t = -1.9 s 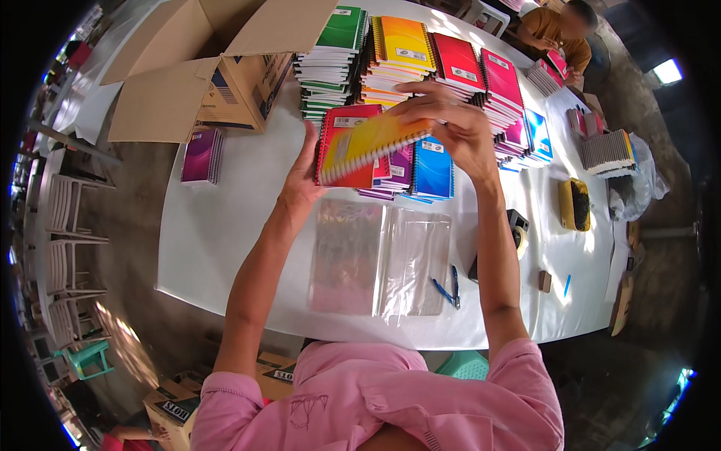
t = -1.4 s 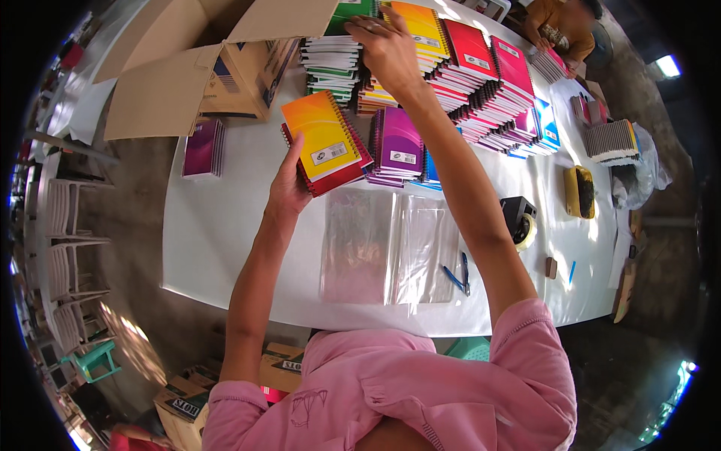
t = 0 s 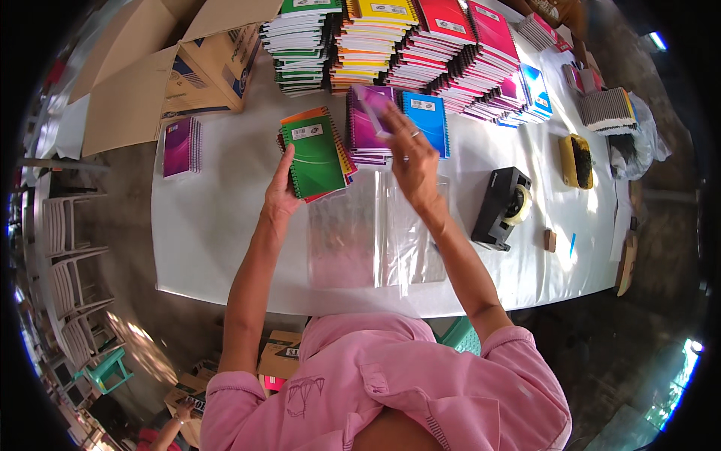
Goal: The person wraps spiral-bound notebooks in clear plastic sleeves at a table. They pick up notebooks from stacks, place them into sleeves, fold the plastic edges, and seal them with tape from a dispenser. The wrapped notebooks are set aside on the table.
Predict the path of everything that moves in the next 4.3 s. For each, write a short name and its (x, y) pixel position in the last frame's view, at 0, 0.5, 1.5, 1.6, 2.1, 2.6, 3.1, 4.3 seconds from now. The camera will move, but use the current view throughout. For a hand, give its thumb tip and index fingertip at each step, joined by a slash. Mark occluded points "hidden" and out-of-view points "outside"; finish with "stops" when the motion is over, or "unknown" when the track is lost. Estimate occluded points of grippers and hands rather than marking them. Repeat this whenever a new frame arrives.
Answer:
bundle of assorted spiral notebooks: (317, 156) (343, 159) (411, 147) (407, 147) (431, 176) (434, 192) (418, 249) (381, 247)
yellow spiral notebook: (304, 116) (327, 113) (406, 92) (403, 91) (432, 113) (433, 133) (432, 180) hidden
green spiral notebook: (314, 156) (330, 124) (420, 101) (417, 99) (434, 121) (442, 141) (442, 196) hidden
purple spiral notebook: (373, 113) (346, 165) (450, 166) (448, 163) (448, 176) (447, 190) (446, 206) hidden
blue spiral notebook: (426, 122) (426, 118) (422, 151) (418, 147) (415, 168) (418, 185) hidden hidden
pink spiral notebook: (493, 32) (493, 32) (496, 29) (493, 30) (444, 177) (444, 194) (454, 255) hidden
blue spiral notebook: (536, 89) (536, 89) (536, 89) (536, 89) (536, 89) (548, 91) (415, 252) hidden
left hand: (290, 145)/(309, 140) (322, 156)/(332, 147) (385, 130)/(401, 125) (383, 126)/(400, 122) (404, 147)/(423, 146) (410, 168)/(423, 167) (399, 231)/(417, 210) (370, 262)/(362, 221)
right hand: (375, 148)/(376, 121) (428, 128)/(449, 130) (497, 34)/(512, 54) (497, 35)/(510, 48) (454, 122)/(437, 108) (560, 92)/(565, 86) (450, 256)/(448, 206) (375, 272)/(399, 225)

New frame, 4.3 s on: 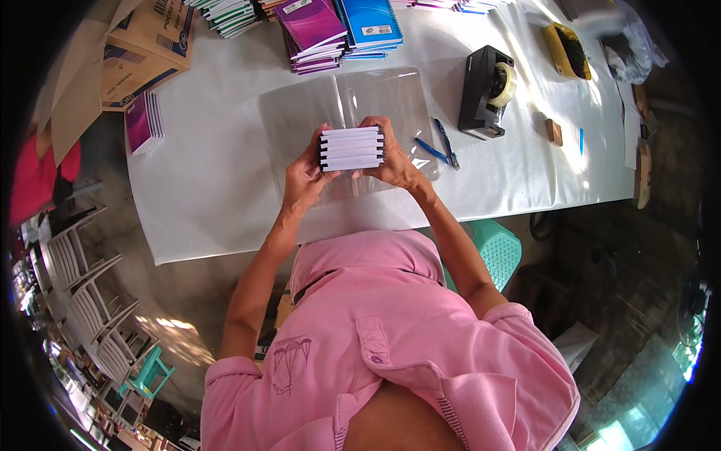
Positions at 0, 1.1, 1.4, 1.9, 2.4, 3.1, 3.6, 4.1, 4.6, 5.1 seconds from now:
bundle of assorted spiral notebooks: (350, 149) (342, 136) (336, 135) (338, 134) (336, 136) (335, 134) (337, 136) stops
clear plastic sleeve: (347, 130) (347, 130) (347, 130) (354, 136) (356, 136) (334, 138) (334, 141) (338, 142) (339, 141) (332, 143)
left hand: (340, 168)/(322, 126) (304, 169)/(303, 129) (304, 169)/(305, 129) (302, 149)/(294, 116) (332, 138)/(292, 109) (320, 129)/(295, 112) (326, 130)/(300, 113) (306, 133)/(311, 115) (315, 136)/(284, 116) (302, 171)/(278, 150)
right hand: (350, 179)/(365, 121) (342, 133)/(353, 121) (333, 132)/(347, 127) (405, 143)/(410, 142) (401, 138)/(420, 125) (345, 168)/(330, 159) (358, 179)/(340, 167) (373, 169)/(357, 160) (359, 155)/(348, 146) (354, 153)/(346, 149)

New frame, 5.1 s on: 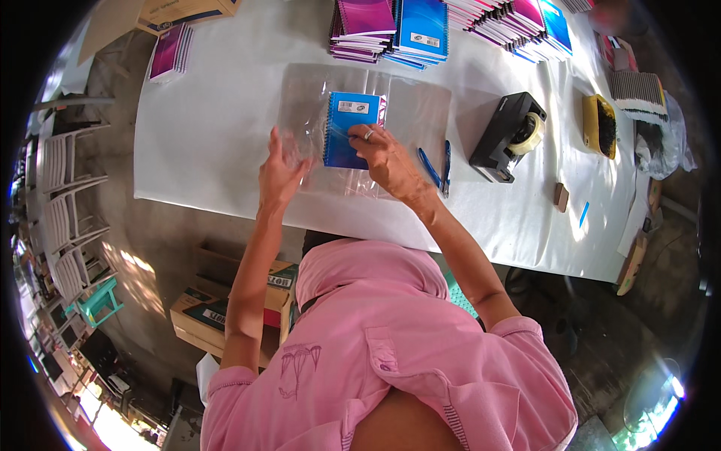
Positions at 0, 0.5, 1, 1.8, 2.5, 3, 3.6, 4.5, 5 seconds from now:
bundle of assorted spiral notebooks: (353, 130) (358, 130) (356, 133) (362, 139) (361, 132) (359, 130) (365, 137) (371, 133) (369, 125)
clear plastic sleeve: (341, 134) (350, 129) (353, 132) (361, 135) (363, 136) (361, 135) (363, 139) (371, 130) (369, 127)
left hand: (302, 152)/(287, 124) (316, 130)/(324, 100) (340, 122)/(363, 121) (356, 124)/(380, 123) (363, 116)/(426, 100) (356, 115)/(419, 96) (365, 125)/(424, 90) (351, 152)/(343, 100) (339, 143)/(348, 115)
right hand: (360, 152)/(353, 145) (340, 150)/(345, 146) (351, 155)/(352, 146) (366, 168)/(361, 147) (513, 174)/(513, 178) (494, 194)/(496, 192) (372, 135)/(383, 135) (367, 158)/(410, 117) (363, 166)/(390, 126)

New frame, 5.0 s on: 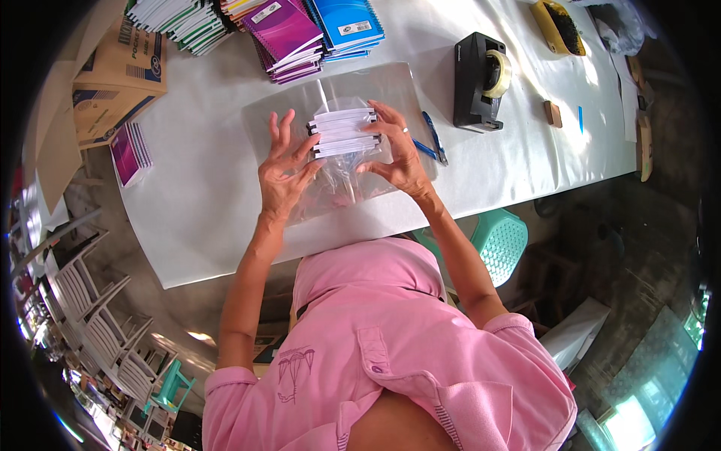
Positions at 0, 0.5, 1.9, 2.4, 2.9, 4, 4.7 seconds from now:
left hand: (324, 164)/(319, 137) (331, 152)/(340, 131) (308, 158)/(345, 129) (316, 158)/(346, 130) (347, 147)/(359, 111) (300, 110)/(301, 69) (312, 138)/(338, 109)
right hand: (356, 175)/(363, 128) (350, 150)/(358, 129) (504, 121)/(492, 115) (392, 142)/(382, 154) (350, 158)/(348, 173) (388, 139)/(367, 129) (343, 168)/(352, 148)

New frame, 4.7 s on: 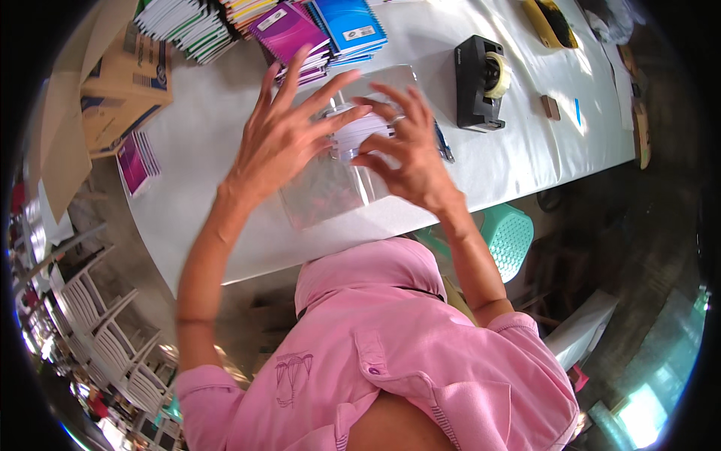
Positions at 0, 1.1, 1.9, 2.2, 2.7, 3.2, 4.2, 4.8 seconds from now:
bundle of assorted spiral notebooks: (358, 132) (361, 126) (357, 130) (358, 130) (361, 135) (361, 132) (366, 134) (376, 165)
clear plastic sleeve: (358, 133) (361, 129) (356, 123) (358, 126) (361, 135) (361, 132) (366, 134) (376, 165)
left hand: (325, 139)/(351, 109) (334, 160)/(342, 133) (342, 130)/(342, 97) (342, 131)/(348, 103) (337, 155)/(357, 125) (333, 155)/(362, 123) (342, 157)/(364, 125) (359, 153)/(360, 122)
right hand: (357, 167)/(365, 147) (397, 158)/(400, 124) (367, 132)/(378, 116) (367, 129)/(363, 110) (404, 124)/(389, 114) (509, 122)/(501, 120) (369, 158)/(374, 174) (406, 147)/(387, 161)

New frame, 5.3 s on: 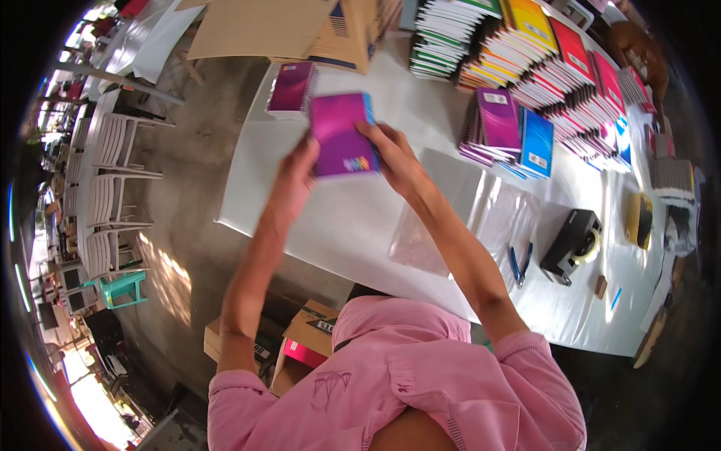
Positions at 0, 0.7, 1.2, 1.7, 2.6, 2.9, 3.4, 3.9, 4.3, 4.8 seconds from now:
bundle of assorted spiral notebooks: (344, 134) (288, 81) stops
clear plastic sleeve: (344, 134) (288, 81) stops
bundle of assorted spiral notebooks: hidden hidden (605, 127) (543, 156) (439, 144) (459, 135) (443, 90) (479, 101) (503, 128) (540, 126)
dark purple spiral notebook: (498, 118) (498, 118) (498, 118) (498, 118) (501, 112) (460, 132) (444, 88) hidden hidden hidden
green spiral notebook: hidden outside outside outside outside outside outside (480, 96) (479, 105) hidden
yellow spiral notebook: (532, 23) (532, 23) (532, 23) (532, 23) (532, 23) (532, 23) (532, 23) (527, 17) (504, 130) (536, 165)
red spiral notebook: (571, 47) (571, 47) (571, 47) (571, 47) (571, 47) (571, 47) (571, 47) (571, 47) (571, 47) (542, 119)
left hand: (316, 141)/(327, 128) (257, 107)/(235, 92) (544, 151)/(542, 131) (551, 154)/(551, 149) (429, 122)/(437, 130) (426, 110)/(450, 115) (415, 57)/(440, 68) (457, 66)/(475, 82) (479, 88)/(505, 104) (526, 97)/(535, 104)
right hand: (365, 125)/(361, 133) (451, 133)/(447, 128) (599, 149)/(604, 138) (578, 168)/(581, 169) (508, 123)/(525, 128) (489, 128)/(501, 123) (496, 45)/(482, 23) (539, 46)/(536, 32) (554, 79)/(547, 58) (572, 143)/(577, 127)

